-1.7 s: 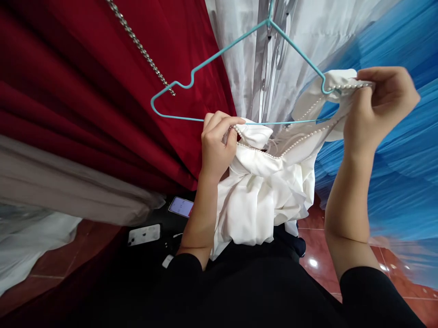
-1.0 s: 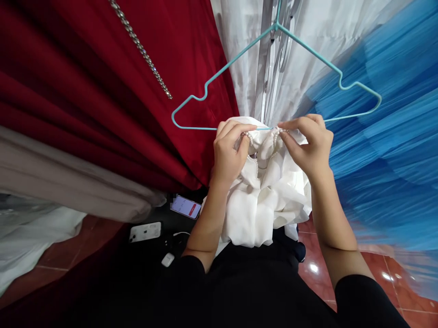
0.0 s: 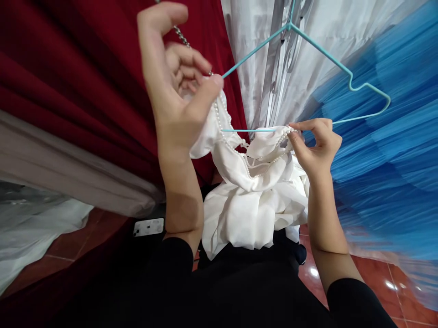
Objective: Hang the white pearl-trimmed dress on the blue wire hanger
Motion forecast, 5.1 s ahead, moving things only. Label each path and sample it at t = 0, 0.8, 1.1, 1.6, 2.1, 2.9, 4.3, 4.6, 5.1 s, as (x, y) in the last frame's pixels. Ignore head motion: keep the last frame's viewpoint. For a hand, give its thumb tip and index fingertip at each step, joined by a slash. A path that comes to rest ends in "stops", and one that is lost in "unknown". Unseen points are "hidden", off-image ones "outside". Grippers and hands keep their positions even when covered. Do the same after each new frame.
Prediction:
blue wire hanger: (286, 82) (282, 83) (282, 83) (280, 82) (282, 82) (284, 82) (282, 80) (281, 81) (273, 82)
white pearl-trimmed dress: (255, 187) (263, 182) (270, 180) (266, 179) (270, 178) (262, 179) (267, 180) (270, 182) (264, 183)
left hand: (218, 74)/(194, 18) (262, 132)/(280, 133) (261, 130)/(280, 134) (259, 130)/(275, 135) (261, 130)/(279, 134) (245, 122)/(255, 111) (259, 131)/(272, 125) (251, 130)/(269, 125) (246, 128)/(264, 126)
right hand: (291, 130)/(288, 130) (338, 141)/(341, 135) (426, 90)/outside (367, 100)/(386, 94) unknown

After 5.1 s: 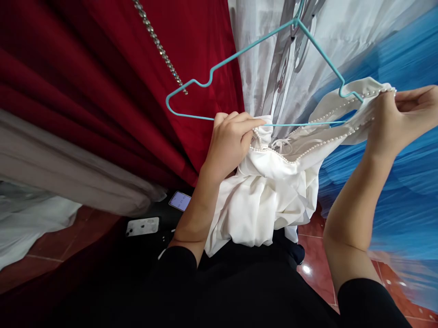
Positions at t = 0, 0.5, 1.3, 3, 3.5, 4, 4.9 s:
blue wire hanger: (282, 80) (288, 80) (298, 84) (290, 80) (295, 83) (296, 84) (297, 79)
white pearl-trimmed dress: (266, 184) (268, 185) (256, 185) (271, 182) (266, 180) (265, 183) (254, 179)
left hand: (250, 128)/(269, 126) (255, 129)/(274, 126) (171, 115)/(167, 117) (264, 132)/(277, 136) (263, 130)/(276, 136) (266, 128)/(279, 133) (184, 191)/(175, 194)
right hand: (386, 93)/(386, 102) (357, 134)/(360, 139) (291, 133)/(287, 129) unknown

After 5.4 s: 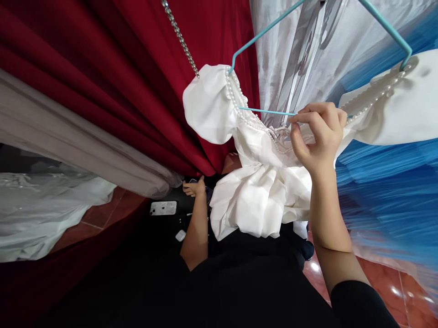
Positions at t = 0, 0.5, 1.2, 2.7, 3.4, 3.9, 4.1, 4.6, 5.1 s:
blue wire hanger: (323, 56) (322, 54) (307, 59) (300, 59) (302, 56) (313, 60) (308, 57) (321, 60) (321, 62)
white pearl-trimmed dress: (267, 171) (266, 172) (269, 173) (280, 180) (275, 177) (266, 178) stops
left hand: (197, 175)/(190, 178) (236, 109)/(217, 95) (191, 100)/(189, 96) (273, 122)/(288, 123) (258, 136)/(262, 117) (167, 92)/(164, 67) (154, 70)/(160, 51) (185, 46)/(192, 23) (217, 93)/(211, 75)
right hand: (296, 124)/(289, 122) (294, 124)/(289, 121) (298, 128)/(291, 126) (410, 122)/(416, 116) (304, 123)/(298, 117) (312, 123)/(304, 120) (308, 122)/(301, 120) (312, 123)/(307, 119) (313, 123)/(307, 118)

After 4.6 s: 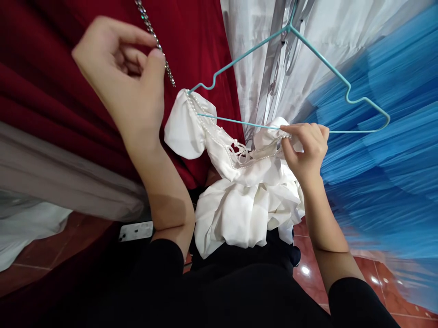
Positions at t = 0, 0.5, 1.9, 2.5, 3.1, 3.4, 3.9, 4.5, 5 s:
blue wire hanger: (286, 84) (286, 85) (277, 83) (275, 83) (275, 82) (276, 83) (275, 81) (276, 80) (283, 83)
white pearl-trimmed dress: (246, 187) (245, 187) (254, 183) (258, 180) (259, 178) (260, 179) (255, 182) (252, 185) (251, 182)
left hand: (161, 65)/(167, 45) (195, 107)/(189, 91) (229, 111)/(236, 129) (225, 109)/(229, 127) (223, 111)/(228, 125) (224, 113)/(231, 127) (227, 110)/(231, 126) (219, 129)/(228, 129) (199, 89)/(208, 73)
right hand: (285, 135)/(280, 132) (286, 135)/(280, 131) (326, 145)/(325, 139) (359, 122)/(368, 117) (372, 124)/(374, 115) (362, 103)/(363, 94) (272, 131)/(268, 124) (265, 138)/(257, 129) (266, 141)/(257, 131)

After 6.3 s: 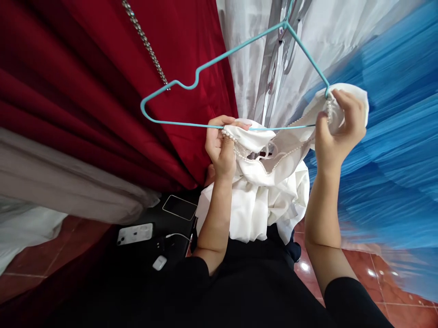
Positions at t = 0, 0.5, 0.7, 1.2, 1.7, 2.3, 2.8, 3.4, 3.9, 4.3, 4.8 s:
blue wire hanger: (270, 82) (269, 78) (280, 80) (285, 82) (285, 83) (288, 82) (286, 80) (273, 80) (275, 78) stops
white pearl-trimmed dress: (257, 184) (261, 183) (260, 182) (252, 184) (249, 186) (252, 182) (255, 181) (256, 177) (262, 176) (263, 177) (256, 177)
left hand: (230, 124)/(230, 121) (228, 114)/(225, 115) (237, 120)/(232, 119) (219, 135)/(220, 133) (162, 87)/(161, 72) (245, 127)/(248, 131) (230, 118)/(238, 132) (221, 117)/(228, 133) (225, 117)/(231, 132) (225, 116)/(230, 131) (232, 130)/(245, 129)
right hand: (326, 111)/(336, 92) (353, 128)/(354, 123) (303, 149)/(301, 144) (283, 134)/(275, 127) (286, 136)/(275, 129) (282, 134)/(273, 130) (305, 144)/(297, 139) (350, 122)/(355, 114) (376, 106)/(378, 95) (338, 109)/(332, 99) (265, 133)/(256, 125)

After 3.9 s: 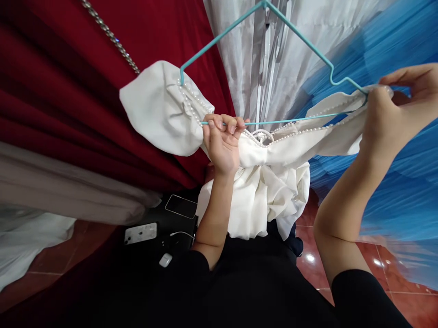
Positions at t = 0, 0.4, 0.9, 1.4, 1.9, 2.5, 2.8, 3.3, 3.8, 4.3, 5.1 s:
blue wire hanger: (261, 68) (261, 68) (265, 68) (268, 70) (260, 70) (259, 71) (253, 74) (268, 73) (273, 71) (272, 73) (278, 71)
white pearl-trimmed dress: (257, 173) (256, 175) (251, 175) (245, 176) (248, 177) (252, 178) (257, 179) (256, 179) (248, 181) (242, 183) (249, 184)
left hand: (211, 115)/(221, 130) (212, 113)/(220, 129) (219, 128)/(235, 126) (203, 102)/(191, 77) (148, 114)/(138, 110) (210, 124)/(209, 119) (204, 125)/(202, 118) (214, 124)/(213, 121) (198, 143)/(194, 140) (177, 94)/(172, 79) (233, 120)/(242, 122)
right hand: (376, 92)/(378, 79) (333, 98)/(325, 87) (257, 129)/(248, 121) (260, 131)/(247, 121) (258, 132)/(244, 122) (291, 118)/(295, 102) (339, 83)/(337, 75) (311, 134)/(313, 128) (268, 128)/(262, 125) (270, 129)/(264, 128) (273, 130)/(264, 127)

